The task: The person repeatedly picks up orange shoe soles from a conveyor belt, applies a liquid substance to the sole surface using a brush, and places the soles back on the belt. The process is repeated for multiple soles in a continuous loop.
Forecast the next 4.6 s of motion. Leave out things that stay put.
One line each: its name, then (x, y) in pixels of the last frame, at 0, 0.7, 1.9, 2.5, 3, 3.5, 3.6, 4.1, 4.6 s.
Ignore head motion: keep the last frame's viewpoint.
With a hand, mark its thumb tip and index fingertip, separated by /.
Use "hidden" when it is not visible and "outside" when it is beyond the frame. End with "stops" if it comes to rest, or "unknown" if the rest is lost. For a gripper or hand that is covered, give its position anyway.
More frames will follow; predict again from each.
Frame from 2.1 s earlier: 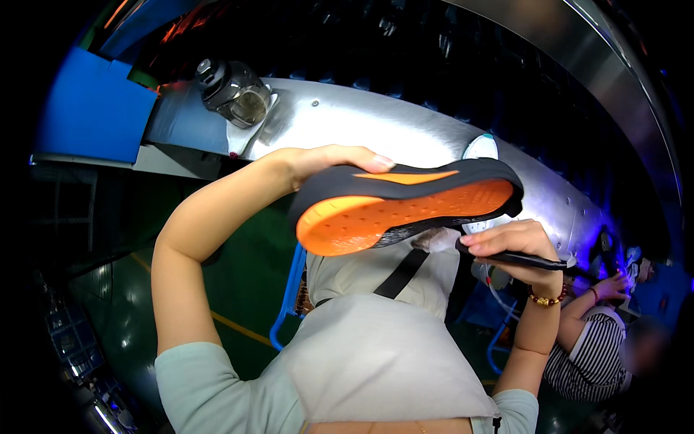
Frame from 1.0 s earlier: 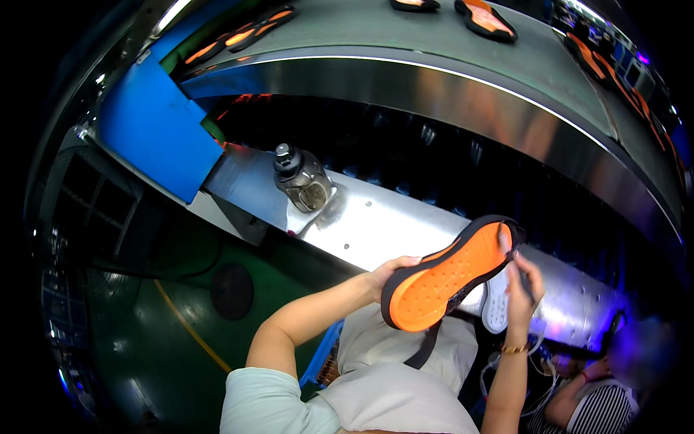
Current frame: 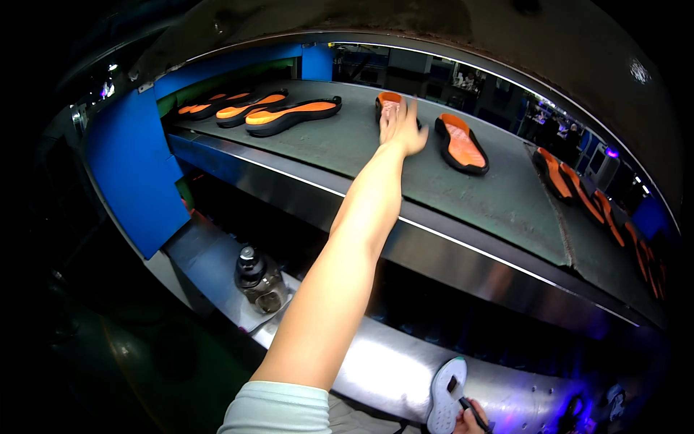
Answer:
black glue brush with hose: (467, 405) (473, 423) (472, 405) (451, 389) (432, 396) (449, 398) (433, 432) (456, 414) outside
orange and black shoe sole: (388, 107) (405, 113) (418, 208) (417, 388) (418, 385) (428, 403) (420, 396) (424, 381) (420, 371)
left hand: (426, 132)/(412, 106) (416, 149)/(410, 122) (327, 225)/(350, 212) (371, 352)/(415, 366) (386, 350)/(421, 356) (382, 361)/(425, 361) (381, 357)/(427, 360) (373, 344)/(412, 333) (359, 327)/(411, 324)
right hand: (465, 411)/(466, 402) (471, 427)/(474, 419) (472, 409)/(474, 402) (452, 392)/(454, 384) (424, 388)/(428, 382) (440, 404)/(441, 394) (426, 430)/(425, 420) (443, 424)/(445, 416) outside/(450, 433)

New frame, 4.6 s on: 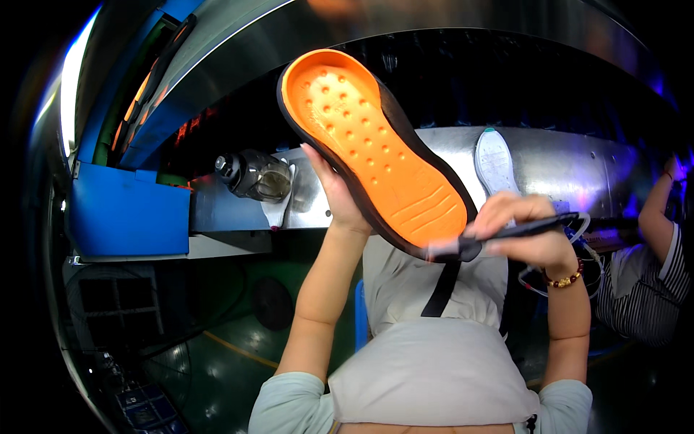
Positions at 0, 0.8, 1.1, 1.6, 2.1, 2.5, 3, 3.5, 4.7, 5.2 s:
black glue brush with hose: (499, 234) (468, 225) (459, 230) (453, 229) (477, 270) (479, 254) (501, 223) (480, 183) (470, 242) (486, 228)
orange and black shoe sole: (376, 155) (372, 117) (377, 117) (380, 109) (417, 126) (442, 218) (430, 215) (416, 205) (385, 182) (344, 164)
left hand: (296, 152)/(347, 112) (315, 186)/(365, 144) (315, 174)/(355, 141) (295, 161)/(329, 130) (335, 145)/(380, 127) (405, 186)/(430, 199) (366, 192)/(395, 196) (370, 166)/(431, 165) (311, 170)/(385, 123) (266, 172)/(340, 97)
right hand: (485, 248)/(480, 231) (467, 248)/(465, 230) (457, 254)/(454, 237) (455, 250)/(445, 236) (461, 288)/(454, 266) (476, 269)/(466, 262) (495, 247)/(486, 236) (474, 192)/(470, 178) (453, 255)/(443, 242) (474, 258)/(466, 241)

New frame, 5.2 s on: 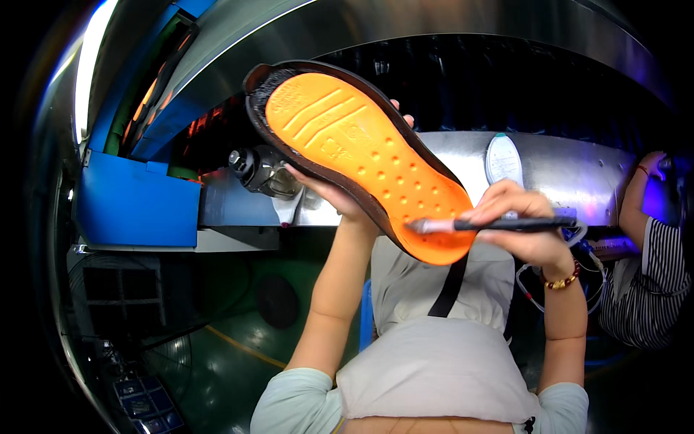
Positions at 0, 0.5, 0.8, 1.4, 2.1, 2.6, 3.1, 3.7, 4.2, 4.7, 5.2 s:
black glue brush with hose: (490, 225) (506, 248) (475, 229) (500, 253) (515, 235) (535, 208) (500, 188) (521, 180) (533, 196) (537, 185) (505, 189)
orange and black shoe sole: (360, 163) (357, 156) (402, 127) (458, 210) (437, 223) (425, 218) (443, 188) (218, 77) (181, 50) stops
orange and black shoe sole: hidden hidden hidden hidden hidden hidden hidden hidden outside (301, 4) (436, 202)
left hand: (287, 166)/(358, 100) (274, 158)/(360, 89) (322, 200)/(388, 147) (424, 191)/(449, 203) (386, 208)/(407, 220) (352, 217)/(385, 217) (385, 195)/(426, 195) (185, 109)/(226, 70) outside (258, 36)/(254, 25) (380, 168)/(437, 151)
right hand: (478, 252)/(471, 236) (495, 261)/(490, 244) (486, 247)/(481, 227) (493, 273)/(481, 268) (519, 247)/(511, 239) (533, 227)/(524, 216) (501, 192)/(493, 181) (537, 181)/(528, 170) (536, 206)/(538, 191) (541, 193)/(541, 179) (514, 194)/(512, 178)

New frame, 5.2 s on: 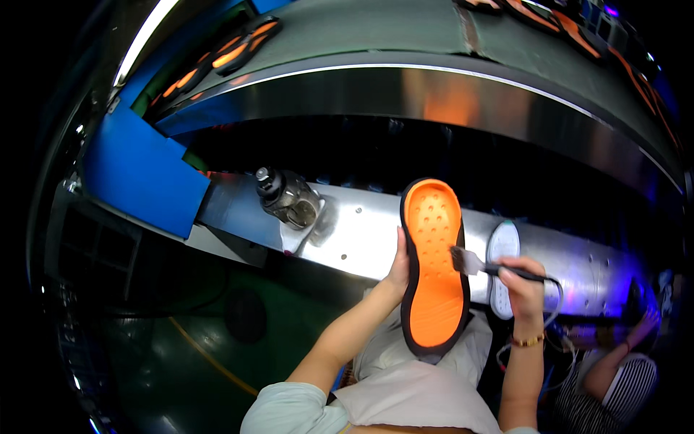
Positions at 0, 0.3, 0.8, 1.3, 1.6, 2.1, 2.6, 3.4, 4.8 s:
black glue brush with hose: (497, 269) (493, 226) (492, 280) (486, 284) (488, 294) (506, 293) (497, 322) (483, 310) (487, 319)
orange and black shoe sole: (435, 268) (450, 277) (432, 270) (435, 265) (418, 245) (402, 226) (400, 212) (442, 214) (491, 263)
left hand: (395, 227)/(447, 224) (411, 235)/(465, 237) (388, 231)/(441, 223) (384, 231)/(434, 214) (352, 230)/(398, 193) (320, 219)/(386, 164) (320, 190)/(386, 150) (366, 231)/(412, 201) (437, 238)/(465, 248)
right hand: (504, 275)/(505, 261) (483, 231)/(482, 221) (479, 285)/(477, 272) (476, 290)/(474, 277) (476, 301)/(475, 290) (490, 311)/(491, 297) (491, 328)/(491, 316) (473, 329)/(479, 315) (481, 332)/(477, 323)

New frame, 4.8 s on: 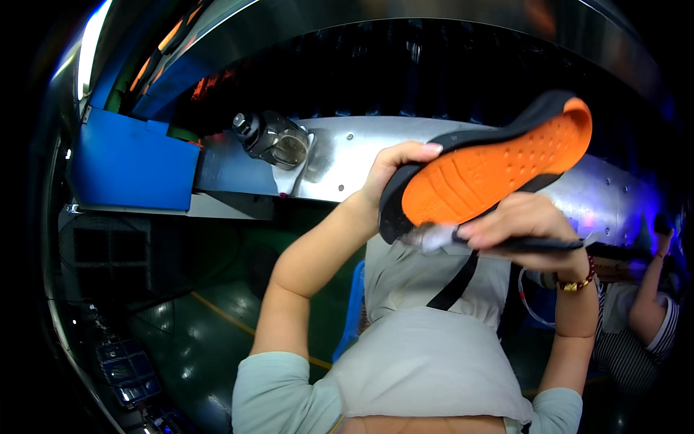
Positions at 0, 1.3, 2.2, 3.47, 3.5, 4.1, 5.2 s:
black glue brush with hose: (490, 240) (505, 179) (515, 170) (506, 236) (505, 252) (507, 251) (535, 258)
orange and black shoe sole: (488, 170) (455, 181) (454, 191) (385, 122) (379, 118) (488, 143) (438, 219)
left hand: (417, 146)/(454, 156) (400, 150)/(460, 158) (393, 158)/(462, 153) (306, 128)/(383, 80) (304, 128)/(383, 79) (407, 164)/(454, 161) (397, 195)/(413, 210)
right hand: (486, 257)/(478, 246) (501, 187)/(499, 172) (503, 179)/(501, 162) (502, 254)/(501, 237) (503, 262)/(501, 247) (501, 266)/(497, 249) (532, 264)/(526, 255)

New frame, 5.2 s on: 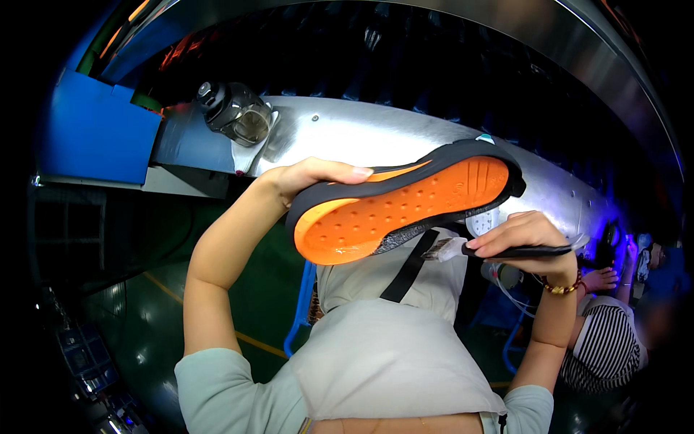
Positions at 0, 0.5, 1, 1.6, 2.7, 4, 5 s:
black glue brush with hose: (499, 251) (485, 200) (524, 186) (512, 203) (542, 207) (460, 251) (484, 240)
orange and black shoe sole: (403, 203) (437, 178) (273, 6) outside stops
orange and black shoe sole: hidden hidden hidden outside (450, 54) (395, 156) (398, 129)
left hand: (367, 173)/(378, 191) (379, 166)/(413, 173) (194, 47)/(267, 14) unknown
right hand: (495, 256)/(490, 246) (490, 206)/(487, 191) (530, 201)/(530, 187) (507, 210)/(515, 199) (550, 215)/(550, 204) (440, 241)/(439, 233) (466, 248)/(466, 235)

